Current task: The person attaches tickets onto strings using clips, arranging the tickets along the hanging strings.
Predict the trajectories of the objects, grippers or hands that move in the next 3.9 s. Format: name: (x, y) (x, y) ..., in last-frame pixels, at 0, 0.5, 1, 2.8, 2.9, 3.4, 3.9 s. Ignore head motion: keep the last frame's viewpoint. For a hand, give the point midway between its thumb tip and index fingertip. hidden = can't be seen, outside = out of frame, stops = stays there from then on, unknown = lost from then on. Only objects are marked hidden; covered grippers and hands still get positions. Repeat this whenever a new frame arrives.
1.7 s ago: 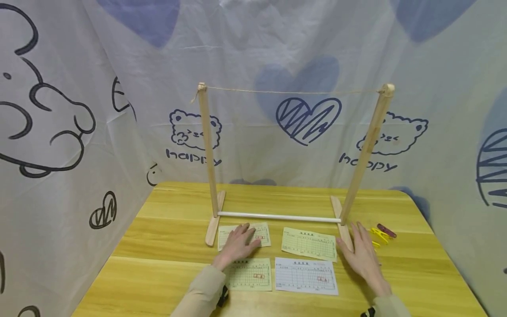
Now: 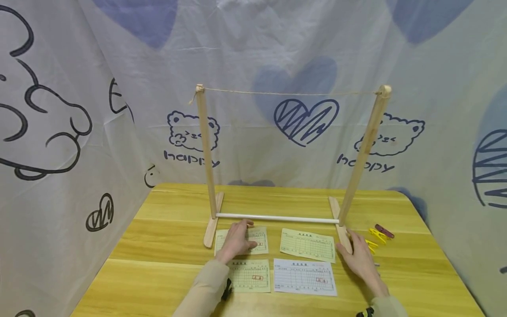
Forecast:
grey clothes clip: hidden hidden (367, 265) (366, 256) (366, 255) (364, 248) (367, 238)
right hand: (337, 233) (340, 232) (362, 245) (360, 254) (361, 252) (360, 244) (365, 229)

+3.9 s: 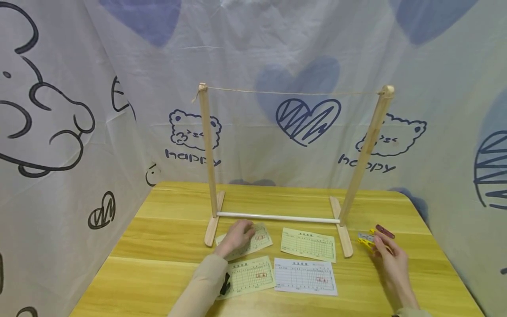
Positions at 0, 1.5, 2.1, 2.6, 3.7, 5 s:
pale yellow ticket with red stamp: (244, 241) (252, 205) (250, 194) (245, 185) (237, 160) (232, 147)
grey clothes clip: (368, 238) (357, 217) (349, 206) (340, 190) (322, 143) (285, 98)
left hand: (254, 228) (246, 188) (241, 175) (236, 164) (226, 140) (222, 126)
right hand: (366, 229) (355, 213) (348, 202) (341, 186) (322, 141) (285, 99)

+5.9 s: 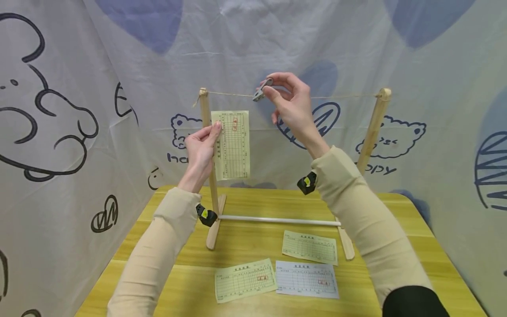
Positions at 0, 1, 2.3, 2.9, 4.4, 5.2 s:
grey clothes clip: (262, 91) (242, 85) (233, 84) (229, 87) (229, 95) hidden
right hand: (262, 89) (242, 81) (231, 75) (226, 78) (224, 86) unknown

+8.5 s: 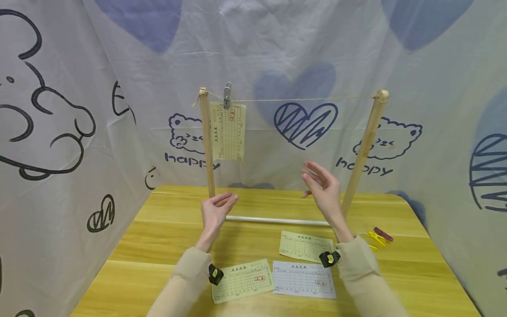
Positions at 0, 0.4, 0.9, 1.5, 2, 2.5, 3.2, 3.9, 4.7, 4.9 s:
pale yellow ticket with red stamp: (242, 280) (242, 280) (242, 280) (242, 280) (242, 280) (244, 280) (243, 274) (241, 268) stops
left hand: (234, 193) (239, 208) (247, 227) (254, 242) (255, 249) (255, 255) (252, 250) (249, 247) stops
right hand: (301, 169) (318, 196) (339, 221) (350, 232) (348, 235) stops

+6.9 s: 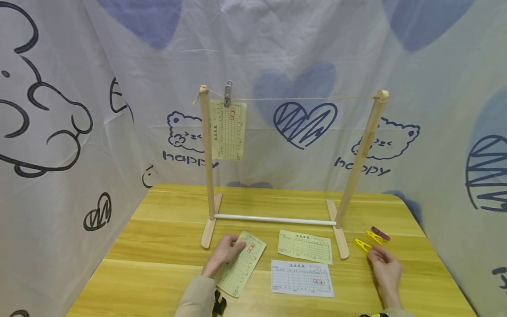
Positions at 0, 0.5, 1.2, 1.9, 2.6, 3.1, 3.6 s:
right hand: (364, 245) (359, 244) (357, 245) (357, 244) (363, 240) (366, 236) (367, 231)

